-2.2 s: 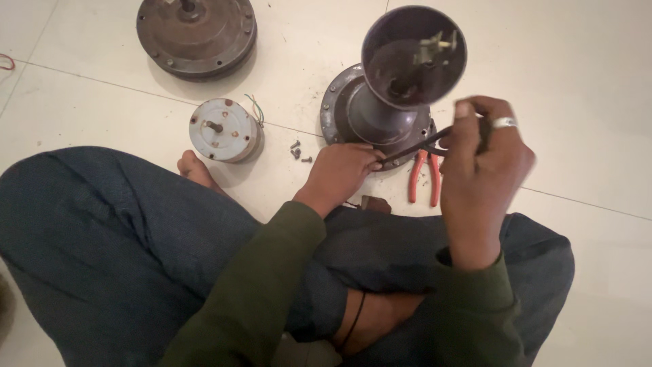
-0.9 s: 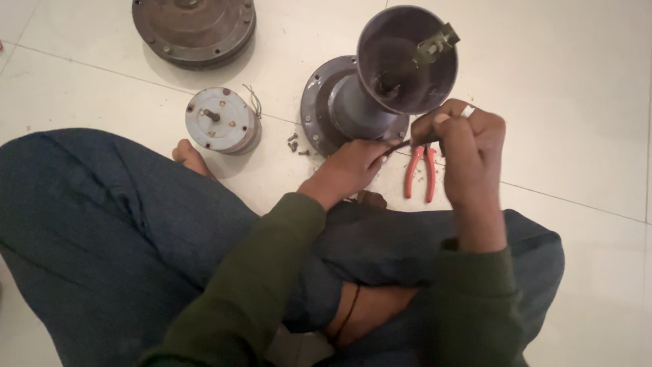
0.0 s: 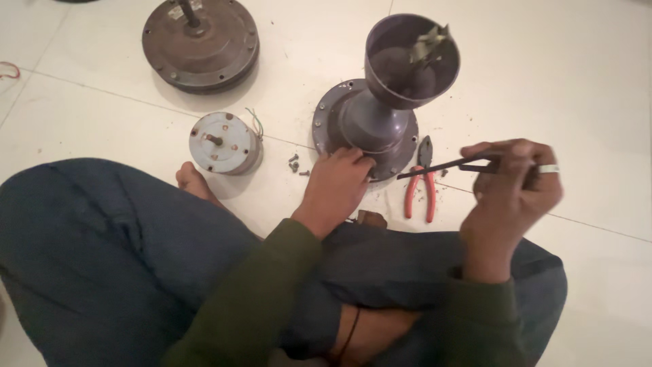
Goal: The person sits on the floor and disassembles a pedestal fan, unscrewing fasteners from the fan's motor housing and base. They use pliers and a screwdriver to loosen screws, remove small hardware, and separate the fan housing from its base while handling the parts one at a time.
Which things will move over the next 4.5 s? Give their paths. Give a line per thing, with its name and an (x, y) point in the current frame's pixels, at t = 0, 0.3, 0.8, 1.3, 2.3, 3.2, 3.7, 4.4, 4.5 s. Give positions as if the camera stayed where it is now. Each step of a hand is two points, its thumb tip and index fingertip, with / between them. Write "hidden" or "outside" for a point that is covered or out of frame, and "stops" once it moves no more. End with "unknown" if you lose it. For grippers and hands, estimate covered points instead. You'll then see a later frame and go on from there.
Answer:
dark fan motor housing with downrod and canopy cups: (379, 110) (378, 114) (379, 112) (381, 112) (388, 110) (393, 110) (392, 101) stops
long black screwdriver with loop handle: (465, 161) (461, 158) (461, 158) (446, 164) (440, 168) (439, 170) (460, 175) (401, 182) (411, 175)
left hand: (367, 182)/(371, 169) (367, 184)/(373, 172) (380, 200)/(388, 168) (380, 223)/(386, 167) (390, 181)/(401, 165) (400, 177)/(408, 162) (387, 184)/(389, 162) (336, 122)/(332, 106) (339, 131)/(330, 120)
right hand: (527, 139)/(500, 155) (505, 146)/(481, 147) (513, 145)/(490, 139) (473, 153)/(457, 153) (483, 156)/(454, 161) (481, 164)/(458, 169) (516, 149)/(479, 159) (447, 147)/(432, 155) (455, 147)/(441, 153)

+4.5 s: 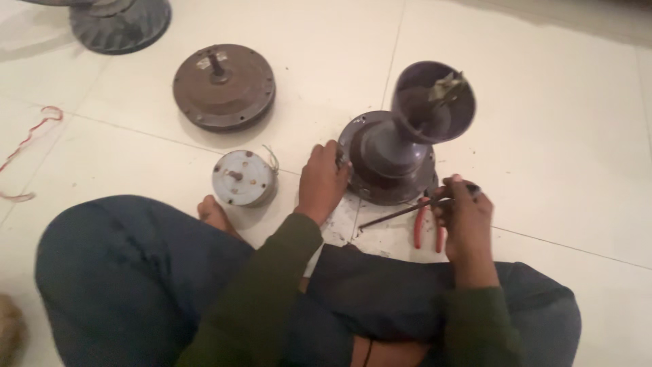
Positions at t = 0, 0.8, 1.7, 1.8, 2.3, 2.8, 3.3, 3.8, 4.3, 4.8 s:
long black screwdriver with loop handle: (418, 206) (454, 198) (437, 195) (435, 197) (432, 192) (425, 188) (441, 182) (435, 179) (452, 188) (469, 191)
left hand: (348, 165)/(339, 155) (364, 187)/(335, 144) (369, 187)/(334, 141) (369, 188)/(335, 142) (370, 186)/(333, 140) (369, 187)/(334, 143) (373, 187)/(346, 181) (368, 180)/(346, 172) (364, 181)/(353, 170) (370, 157)/(339, 154)
right hand: (459, 179)/(446, 184) (491, 182)/(475, 187) (456, 184)/(443, 192) (449, 186)/(436, 194) (438, 181)/(428, 184) (411, 182)/(411, 188) (455, 162)/(449, 167) (427, 183)/(416, 181) (461, 184)/(454, 191) (485, 197)/(467, 184)

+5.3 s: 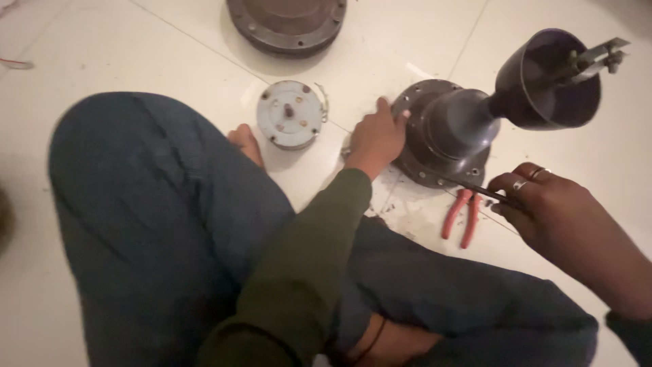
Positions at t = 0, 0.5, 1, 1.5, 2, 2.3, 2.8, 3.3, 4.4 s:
dark fan motor housing with downrod and canopy cups: (473, 116) (476, 115) (480, 120) (482, 123) (483, 122) (488, 127) (490, 137) (493, 137) (495, 126)
long black screwdriver with loop handle: (504, 199) (507, 208) (500, 223) (499, 222) (497, 224) (497, 216) (496, 210) (495, 212) (501, 225)
left hand: (406, 112)/(385, 108) (412, 99)/(402, 109) (418, 94)/(409, 97) (420, 94)/(412, 99) (420, 94)/(412, 99) (424, 95)/(414, 99) (431, 96)/(415, 95) (435, 95)/(422, 91) (432, 94)/(420, 97)
right hand: (495, 211)/(493, 192) (534, 238)/(509, 211) (534, 259)/(504, 223) (520, 251)/(498, 222) (520, 255)/(506, 235) (500, 238)/(489, 217) (497, 221)/(486, 208) (524, 230)/(503, 219) (536, 257)/(489, 218)

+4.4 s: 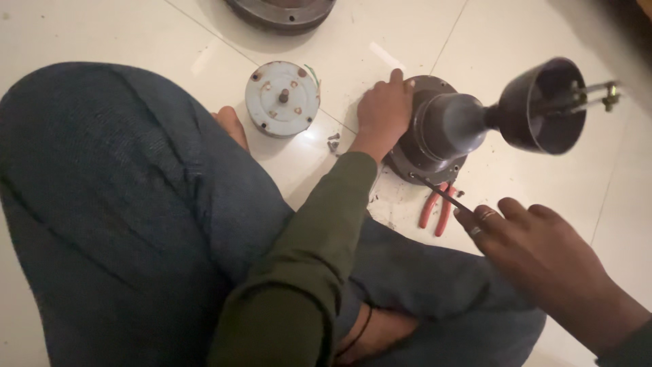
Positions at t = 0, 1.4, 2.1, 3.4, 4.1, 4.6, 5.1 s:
long black screwdriver with loop handle: (473, 216) (462, 220) (475, 206) (485, 193) (489, 196) (485, 200) (481, 210)
right hand: (501, 245)/(463, 209) (487, 255)/(458, 219) (491, 222)/(478, 204) (498, 211)/(491, 200) (503, 218)/(489, 193) (502, 211)/(495, 206) (475, 218)/(486, 221)

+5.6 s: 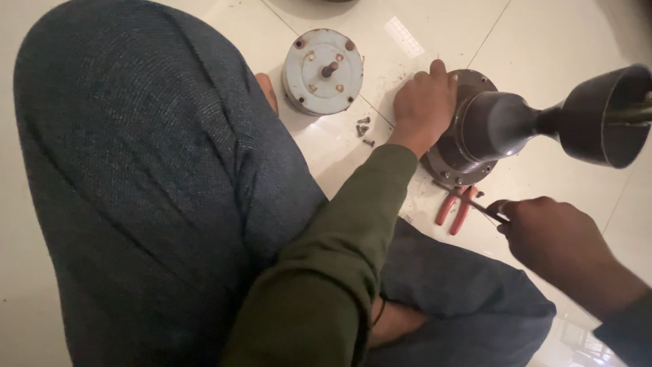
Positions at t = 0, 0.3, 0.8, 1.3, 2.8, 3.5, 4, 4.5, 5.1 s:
dark fan motor housing with downrod and canopy cups: (511, 123) (513, 124) (512, 124) (512, 123) (514, 124) (515, 124) (511, 122) (496, 124) (487, 123)
long black screwdriver with loop handle: (496, 216) (488, 229) (508, 223) (503, 231) (500, 236) (537, 208) (489, 185) (456, 172) (444, 172)
left hand: (455, 74)/(436, 77) (456, 76)/(438, 79) (455, 77)/(437, 78) (455, 77)/(438, 78) (454, 76)/(437, 79) (456, 76)/(438, 77) (452, 77)/(435, 78) (443, 78)/(425, 83) (436, 79)/(418, 82)
right hand: (505, 230)/(503, 223) (492, 239)/(492, 229) (511, 241)/(500, 214) (504, 244)/(498, 221) (500, 245)/(496, 239) (529, 229)/(512, 203) (474, 204)/(479, 203) (437, 181)/(446, 181) (431, 176)/(449, 168)

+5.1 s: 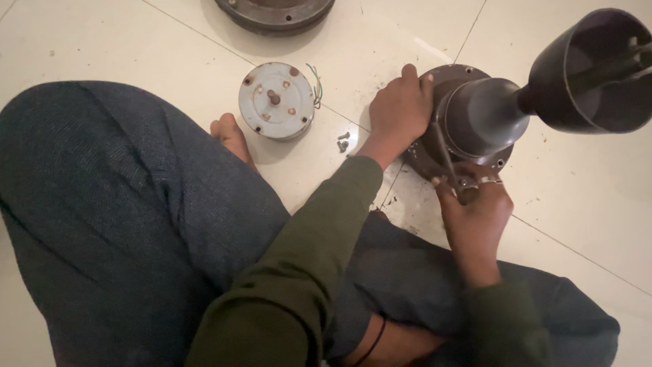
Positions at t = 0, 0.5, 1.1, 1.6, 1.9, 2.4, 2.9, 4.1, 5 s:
dark fan motor housing with downrod and canopy cups: (498, 110) (497, 110) (493, 111) (492, 112) (483, 109) (483, 109) (477, 112) (490, 115) (490, 131)
long black screwdriver with loop handle: (452, 173) (450, 168) (453, 171) (462, 184) (572, 178) (501, 216) (506, 228) (484, 255) (479, 275)
small metal screw: (444, 179) (443, 180) (442, 181) hidden hidden hidden (346, 139) stops
left hand: (429, 77)/(414, 85) (429, 77)/(413, 84) (425, 78)/(410, 84) (424, 81)/(408, 87) (411, 102)/(394, 94) (366, 196)/(371, 175) (416, 154)/(402, 158) (413, 123)/(398, 123) (419, 98)/(407, 114)
right hand: (438, 179)/(457, 168) (441, 178)/(455, 160) (432, 184)/(463, 166) (454, 190)/(470, 185) (538, 179)/(528, 188) (520, 205)/(510, 199) (508, 251)/(510, 227) (491, 275)/(486, 257) (485, 287)/(482, 274)

